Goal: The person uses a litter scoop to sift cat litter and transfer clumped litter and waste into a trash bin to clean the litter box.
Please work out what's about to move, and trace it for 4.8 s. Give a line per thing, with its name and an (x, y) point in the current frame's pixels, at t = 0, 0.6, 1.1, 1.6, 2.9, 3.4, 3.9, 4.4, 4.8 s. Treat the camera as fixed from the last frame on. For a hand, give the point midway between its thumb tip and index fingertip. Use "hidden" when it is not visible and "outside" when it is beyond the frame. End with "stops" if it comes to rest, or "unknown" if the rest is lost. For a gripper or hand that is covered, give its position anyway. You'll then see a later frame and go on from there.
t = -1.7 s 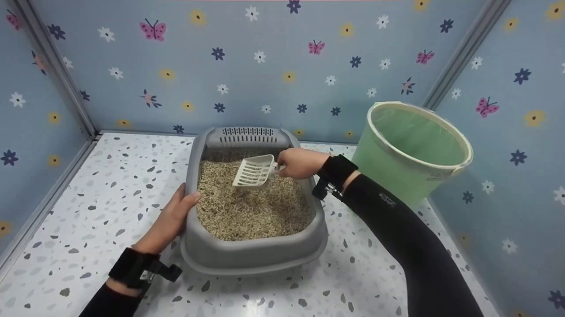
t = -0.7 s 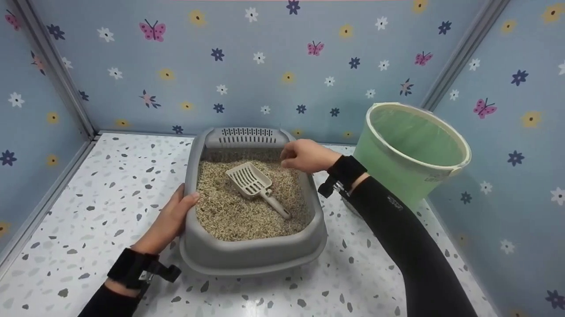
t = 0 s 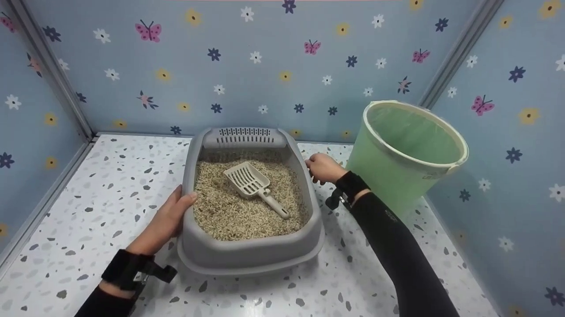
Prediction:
gray plastic litter box: (251, 201) (250, 201) (245, 200) (241, 200) (236, 199) (235, 197) (235, 196) stops
left hand: (185, 182) (196, 214) (181, 202) (168, 199) (154, 201) (150, 191) (159, 195) (159, 186) (158, 183)
right hand: (298, 162) (296, 169) (302, 179) (306, 180) (317, 176) (319, 181) (323, 182) (326, 187) (329, 193)

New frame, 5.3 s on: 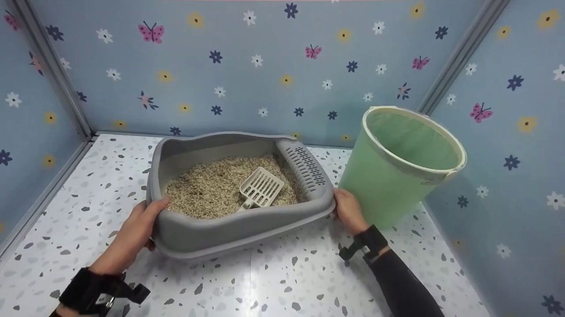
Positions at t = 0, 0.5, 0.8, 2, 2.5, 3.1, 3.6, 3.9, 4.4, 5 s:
left hand: (159, 196) (153, 185) (152, 198) (155, 200) (151, 185) (164, 192) (167, 183) (181, 195) (181, 185) (188, 193)
right hand: (325, 187) (327, 203) (319, 188) (315, 186) (317, 202) (319, 180) (320, 191) (320, 180) (322, 193) (314, 184)

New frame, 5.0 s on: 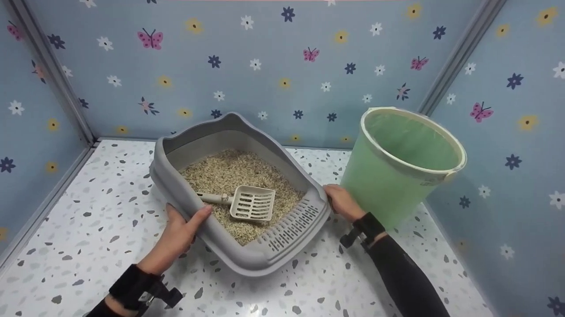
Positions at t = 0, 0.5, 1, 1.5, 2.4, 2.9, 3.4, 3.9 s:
left hand: (188, 197) (183, 182) (183, 198) (183, 188) (181, 193) (179, 190) (178, 189) (174, 170)
right hand: (314, 186) (319, 208) (307, 191) (305, 203) (303, 198) (299, 200) (302, 203) (302, 177)

